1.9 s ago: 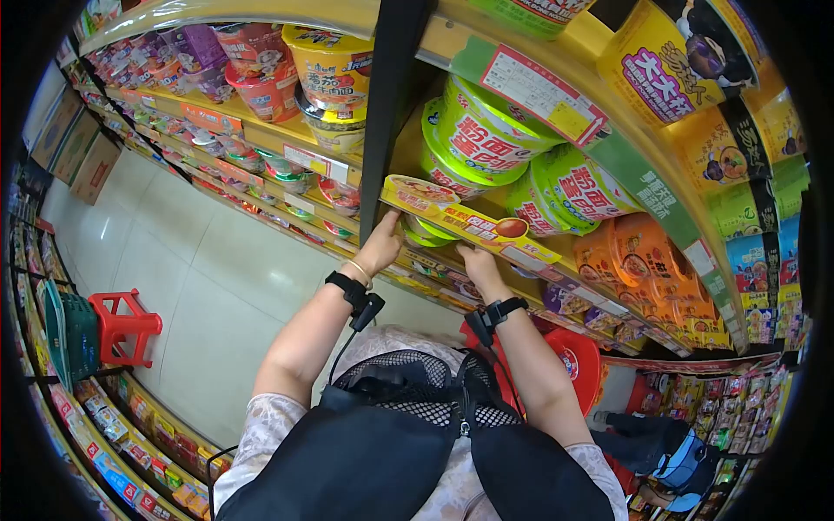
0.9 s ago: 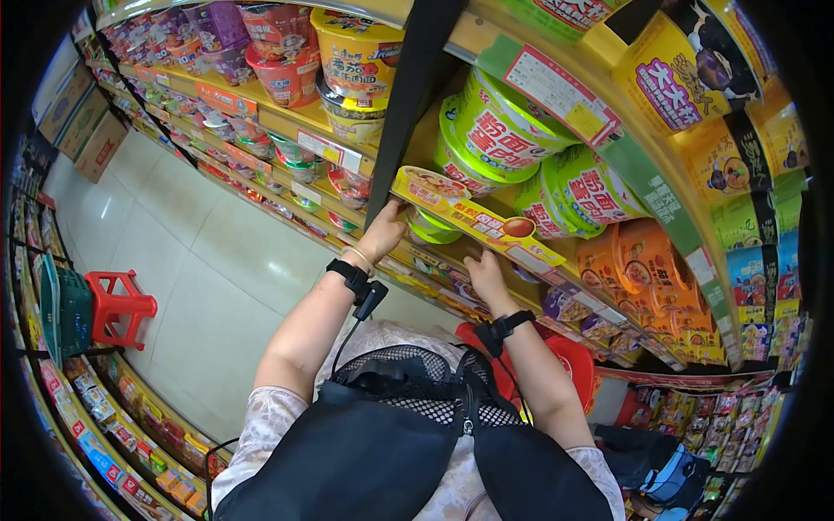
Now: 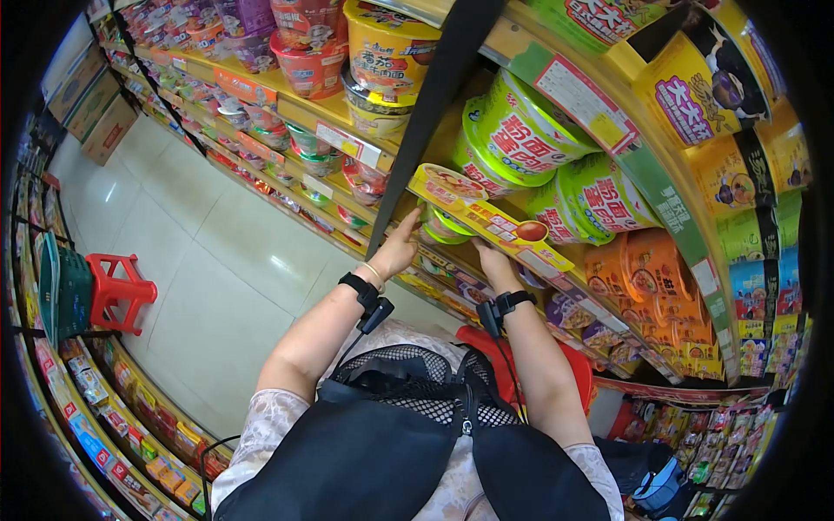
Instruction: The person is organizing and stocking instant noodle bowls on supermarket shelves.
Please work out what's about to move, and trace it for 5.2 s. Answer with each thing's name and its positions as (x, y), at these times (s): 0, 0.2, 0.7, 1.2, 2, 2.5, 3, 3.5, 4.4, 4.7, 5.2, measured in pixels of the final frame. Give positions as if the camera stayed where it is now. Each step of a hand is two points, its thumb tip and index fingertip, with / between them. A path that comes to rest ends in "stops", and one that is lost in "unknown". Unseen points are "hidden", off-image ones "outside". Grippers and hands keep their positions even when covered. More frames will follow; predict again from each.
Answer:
green instant noodle bowl: (450, 224) (445, 222) (441, 217) (449, 215) (459, 214) (440, 208) (431, 201) (446, 212) (413, 198) (442, 222) (446, 226)
left hand: (414, 243)/(419, 202) (410, 253)/(414, 214) (412, 253)/(419, 217) (413, 252)/(418, 215) (419, 212)/(411, 199) (411, 201)/(412, 201) (419, 194)/(418, 191) (407, 202)/(407, 197) (387, 197)/(389, 190) (421, 209)/(407, 203) (437, 226)/(434, 217)
right hand: (472, 233)/(478, 221) (481, 243)/(487, 227) (462, 257)/(467, 230) (453, 261)/(466, 233) (522, 397)/(526, 391) (510, 415)/(517, 418) (521, 417)/(527, 418) (524, 421)/(530, 423) (524, 421)/(530, 418) (538, 415)/(544, 411) (547, 413)/(554, 407)

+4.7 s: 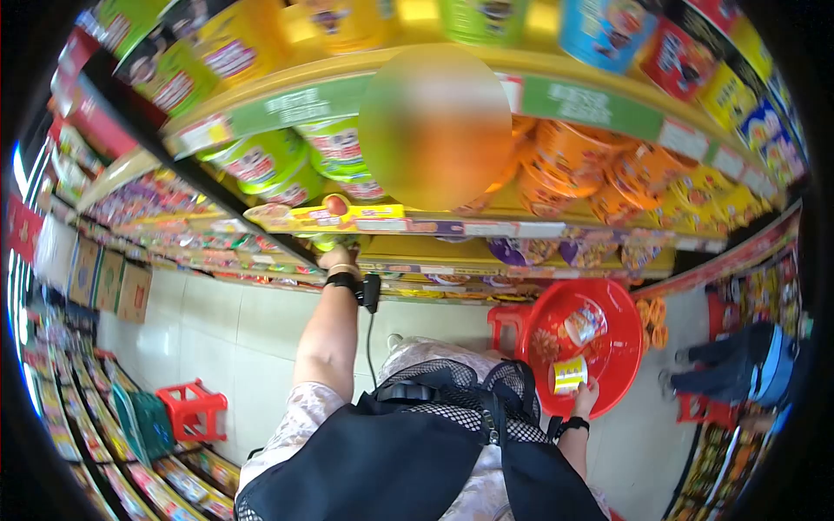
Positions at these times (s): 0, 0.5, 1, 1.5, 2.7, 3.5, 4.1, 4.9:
green instant noodle bowl: (332, 241) (341, 242) (350, 242) (341, 240) stops
yellow instant noodle bowl: (568, 375) (568, 375) (568, 375) (568, 375) (568, 375) (568, 375) (565, 363) (430, 317)
left hand: (340, 236)/(332, 237) (369, 241)/(365, 235) (382, 238)/(384, 232) (356, 250)/(359, 245) (312, 226)/(318, 230) (281, 219)/(285, 221) (274, 281)/(269, 281) (402, 315)/(409, 294)
right hand: (581, 378)/(588, 371) (590, 372)/(598, 362) (592, 370)/(598, 362) (591, 372)/(596, 362) (578, 373)/(581, 365) (543, 388)/(568, 385) (542, 374)/(583, 368) (453, 355)/(478, 308)

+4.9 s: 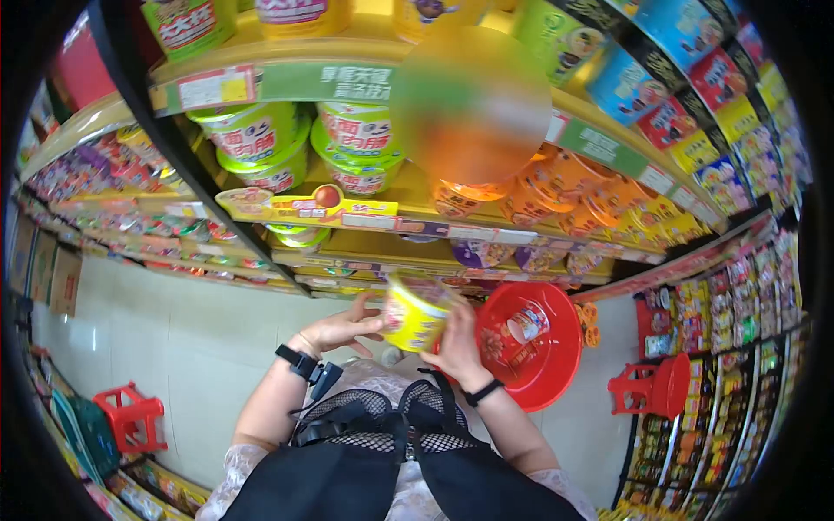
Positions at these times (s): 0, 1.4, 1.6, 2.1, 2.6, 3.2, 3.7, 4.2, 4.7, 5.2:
yellow instant noodle bowl: (416, 317) (335, 325) (350, 292) (376, 239) (372, 237) (367, 241) (355, 240) (357, 243) (357, 239) (372, 238)
left hand: (378, 317)/(374, 295) (312, 327)/(322, 318) (330, 297)/(337, 289) (359, 241)/(344, 230) (359, 238)/(348, 238) (348, 242)/(345, 238) (337, 242)/(337, 239) (341, 249)/(342, 252) (339, 245)/(343, 252) (373, 242)/(379, 251)
right hand: (423, 352)/(448, 303) (431, 251)/(432, 240) (433, 263)/(430, 255) (456, 256)/(452, 257) (454, 256)/(453, 258) (453, 257)/(453, 259) (454, 258)/(454, 258) (451, 258)/(451, 258) (453, 255)/(454, 255) (460, 261)/(461, 262)

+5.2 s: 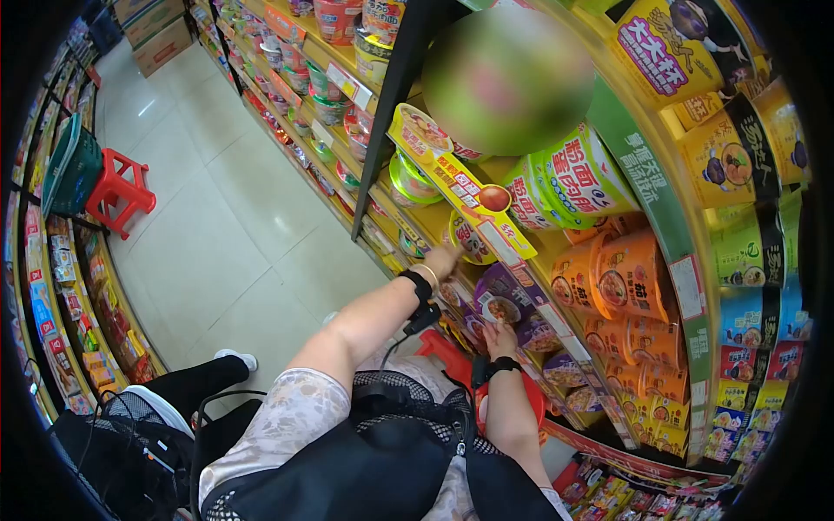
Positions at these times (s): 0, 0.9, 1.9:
left hand: (461, 241)/(456, 252) (448, 230)/(444, 235) (449, 229)/(436, 216)

